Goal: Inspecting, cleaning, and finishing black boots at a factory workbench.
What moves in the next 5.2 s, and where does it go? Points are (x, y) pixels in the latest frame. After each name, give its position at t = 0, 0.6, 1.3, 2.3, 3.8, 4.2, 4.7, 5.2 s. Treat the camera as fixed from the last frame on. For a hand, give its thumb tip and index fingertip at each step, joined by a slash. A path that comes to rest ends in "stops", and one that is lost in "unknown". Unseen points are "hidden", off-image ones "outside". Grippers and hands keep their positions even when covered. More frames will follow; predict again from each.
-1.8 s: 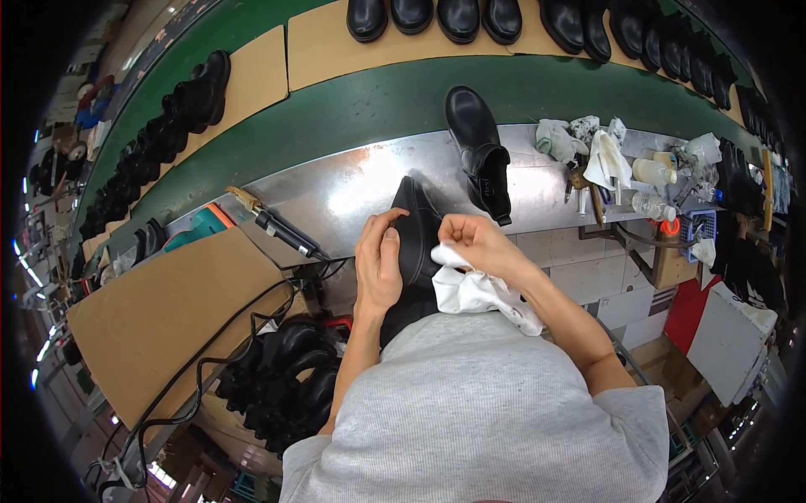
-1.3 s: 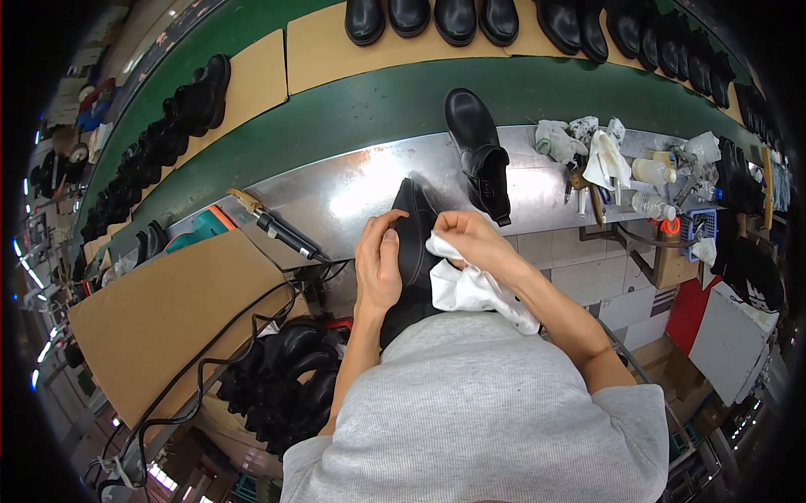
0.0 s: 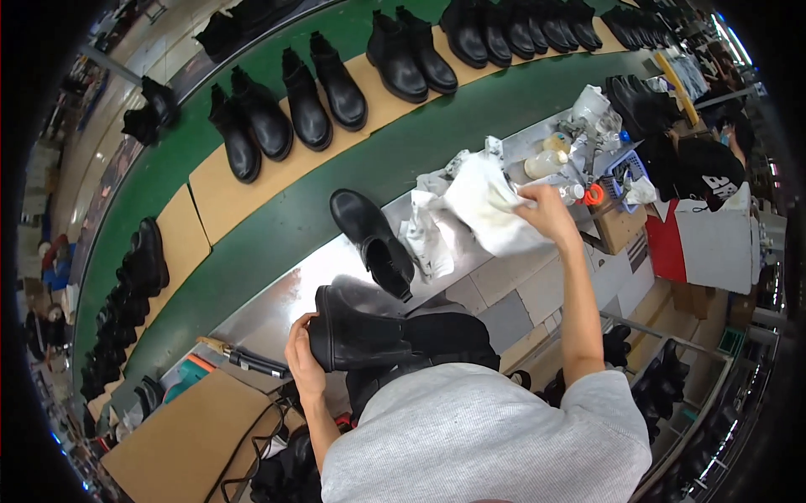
black ankle boot: (356, 334) (361, 329) (364, 332) (346, 335) (321, 312) (311, 309) (299, 306) (283, 308)
black ankle boot: (373, 241) (373, 241) (373, 241) (373, 241) (373, 241) (386, 236) (389, 233) (364, 249)
cream-stained white cloth: (489, 201) (540, 179) (543, 174) (414, 352) (509, 191) stops
left hand: (303, 330)/(319, 318) (305, 318)/(320, 309) (311, 322)/(321, 312) (322, 331)/(329, 317) (285, 331)/(304, 332) (321, 294)/(278, 261) (270, 297)/(269, 269) (264, 289)/(250, 270)
right hand: (528, 197)/(523, 194) (556, 163)/(559, 150) (556, 161)/(554, 148) (368, 345)/(357, 325) (385, 203)/(394, 174) (359, 247)/(372, 176) (384, 220)/(364, 190) (338, 236)/(346, 185)

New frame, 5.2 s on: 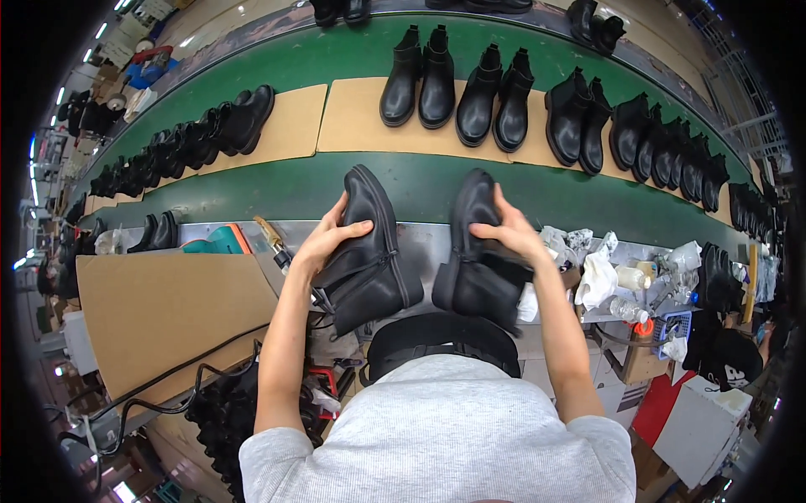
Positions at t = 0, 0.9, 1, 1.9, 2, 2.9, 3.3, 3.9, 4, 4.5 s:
black ankle boot: (371, 251) (340, 186) (311, 142) hidden hidden (279, 105) stops
black ankle boot: (479, 251) (377, 184) (346, 141) hidden hidden (306, 103) stops
black ankle boot: (402, 78) (402, 78) (402, 78) (402, 87) (418, 102) (439, 253) (439, 253) (449, 257) (460, 268) (456, 280)
black ankle boot: (437, 79) (437, 79) (437, 79) (434, 91) (409, 63) (379, 255) stops
smudged white cloth: (529, 302) (529, 302) (529, 302) (529, 302) (529, 302) (505, 293) (494, 335) (589, 372) (607, 389) (612, 367)
left hand: (373, 225)/(357, 197) (330, 196)/(338, 187) (304, 151)/(310, 143) (397, 60)/(398, 51) (379, 73)/(388, 66) (507, 278)/(519, 261) (495, 358)/(501, 352) (439, 304)/(429, 282) (446, 301)/(449, 286) (461, 293)/(433, 252)
right hand: (471, 228)/(490, 190) (493, 282)/(507, 254) (489, 293)/(503, 261) (474, 305)/(494, 268) (475, 295)/(493, 261) (520, 294)/(530, 290) (514, 349)/(506, 320) (626, 348)/(628, 338) (644, 374)/(647, 365) (642, 347)/(647, 336)

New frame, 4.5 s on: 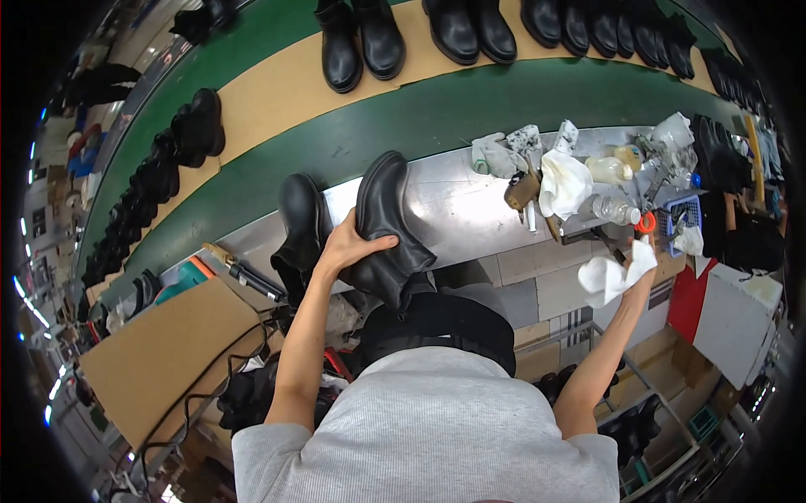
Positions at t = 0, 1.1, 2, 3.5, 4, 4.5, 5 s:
black ankle boot: (389, 230) (420, 240) (423, 250) (411, 258) (411, 260) (410, 264) (407, 266)
smudged white cloth: (615, 273) (613, 256) (462, 252) (445, 259) (445, 264) (444, 280) (440, 258)
left hand: (395, 244)/(363, 208) (432, 245)/(385, 190) (424, 276)/(390, 220) (410, 280)/(382, 229) (413, 283)/(381, 233) (414, 285)/(385, 237) (411, 285)/(383, 245)
right hand: (643, 245)/(647, 231) (640, 210)/(637, 182) (433, 227)/(467, 155) (428, 233)/(454, 169) (430, 243)/(457, 170) (423, 252)/(455, 178) (427, 233)/(451, 179)

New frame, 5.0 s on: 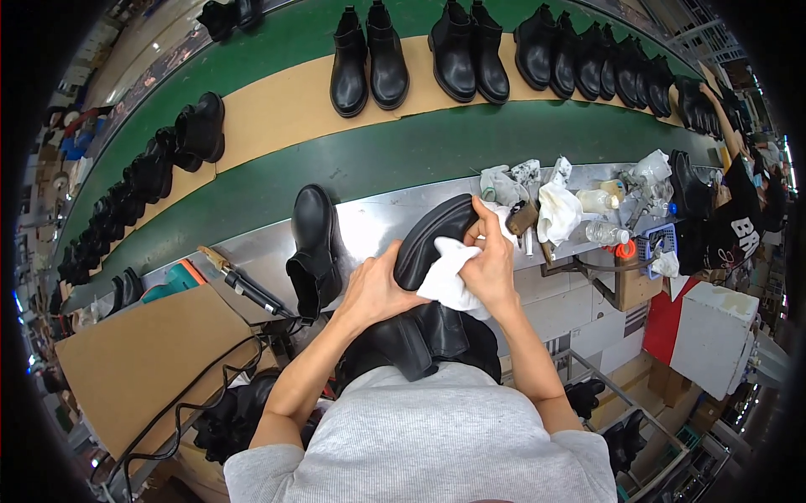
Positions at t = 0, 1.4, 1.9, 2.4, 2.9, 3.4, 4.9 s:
black ankle boot: (429, 277) (418, 257) (422, 262) (392, 248) (403, 240) (424, 230) (441, 245)
smudged white cloth: (453, 274) (483, 266) (463, 240) (486, 211) stops
cream-stained white cloth: (558, 213) (558, 213) (558, 213) (558, 213) (546, 206) (581, 250) (516, 274)
left hand: (431, 296)/(403, 257) (426, 269)/(388, 233) (428, 280)/(391, 236) (400, 255)/(369, 225) (408, 244)/(382, 218) (436, 244)/(401, 208) (454, 266)/(418, 222)
right hand: (449, 248)/(475, 199) (468, 249)/(481, 192) (443, 206)/(458, 184) (508, 192)/(512, 171) (549, 223)/(549, 216) (597, 232)/(602, 218) (485, 244)/(494, 211)

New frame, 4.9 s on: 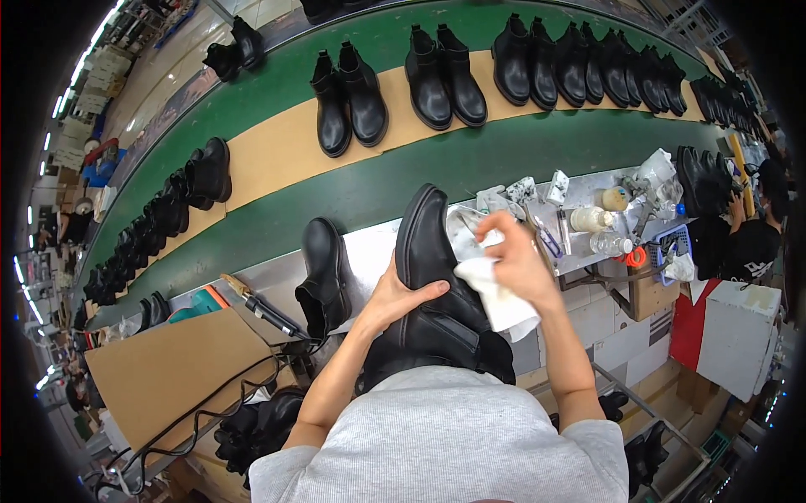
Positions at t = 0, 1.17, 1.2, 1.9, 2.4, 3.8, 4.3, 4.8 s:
black ankle boot: (435, 270) (435, 275) (435, 274) (423, 272) (424, 273) (386, 222) (355, 193) (393, 246)
black ankle boot: (324, 275) (324, 275) (324, 275) (324, 275) (324, 275) (320, 242) (307, 212) (344, 269)
cream-stained white cloth: (499, 296) (460, 250) (459, 255) (459, 295) (437, 255) (549, 217) stops
left hand: (444, 290)/(415, 249) (442, 293)/(416, 246) (442, 293)/(416, 246) (431, 296)/(420, 258) (431, 290)/(416, 255) (308, 238)/(322, 238) (298, 223)/(320, 223) (340, 271)/(345, 277)
right hand: (472, 267)/(479, 235) (443, 224)/(444, 195) (443, 224)/(443, 196) (443, 260)/(432, 205) (434, 224)/(435, 191) (399, 208)/(384, 216) (374, 177)/(362, 199) (399, 238)/(406, 241)

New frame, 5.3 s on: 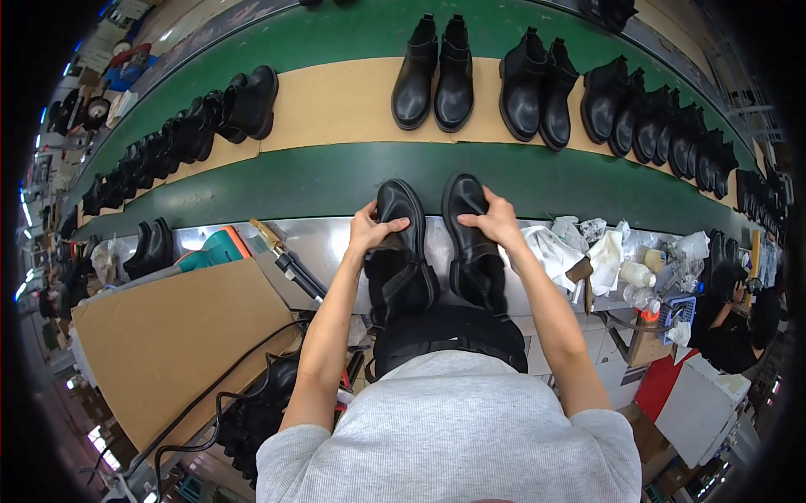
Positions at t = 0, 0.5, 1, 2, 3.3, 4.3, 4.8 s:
black ankle boot: (474, 244) (505, 258) (445, 239) (313, 77) stops
black ankle boot: (401, 251) (390, 263) (392, 246) (285, 87) stops
black ankle boot: (414, 74) (414, 74) (414, 74) (414, 74) (466, 245) (444, 237) (483, 219)
black ankle boot: (453, 75) (453, 75) (453, 75) (453, 75) (453, 75) (432, 168) (422, 213)
left hand: (405, 222)/(389, 205) (400, 206)/(401, 186) (391, 217)/(360, 198) (281, 98)/(277, 94) (381, 233)/(380, 226) (449, 234)/(484, 226) (387, 219)/(416, 204)
right hand: (461, 221)/(482, 189) (505, 202)/(474, 189) (438, 219)/(468, 198) (485, 256)/(479, 255) (472, 231)/(492, 221) (520, 222)/(487, 221) (513, 225)/(506, 209)

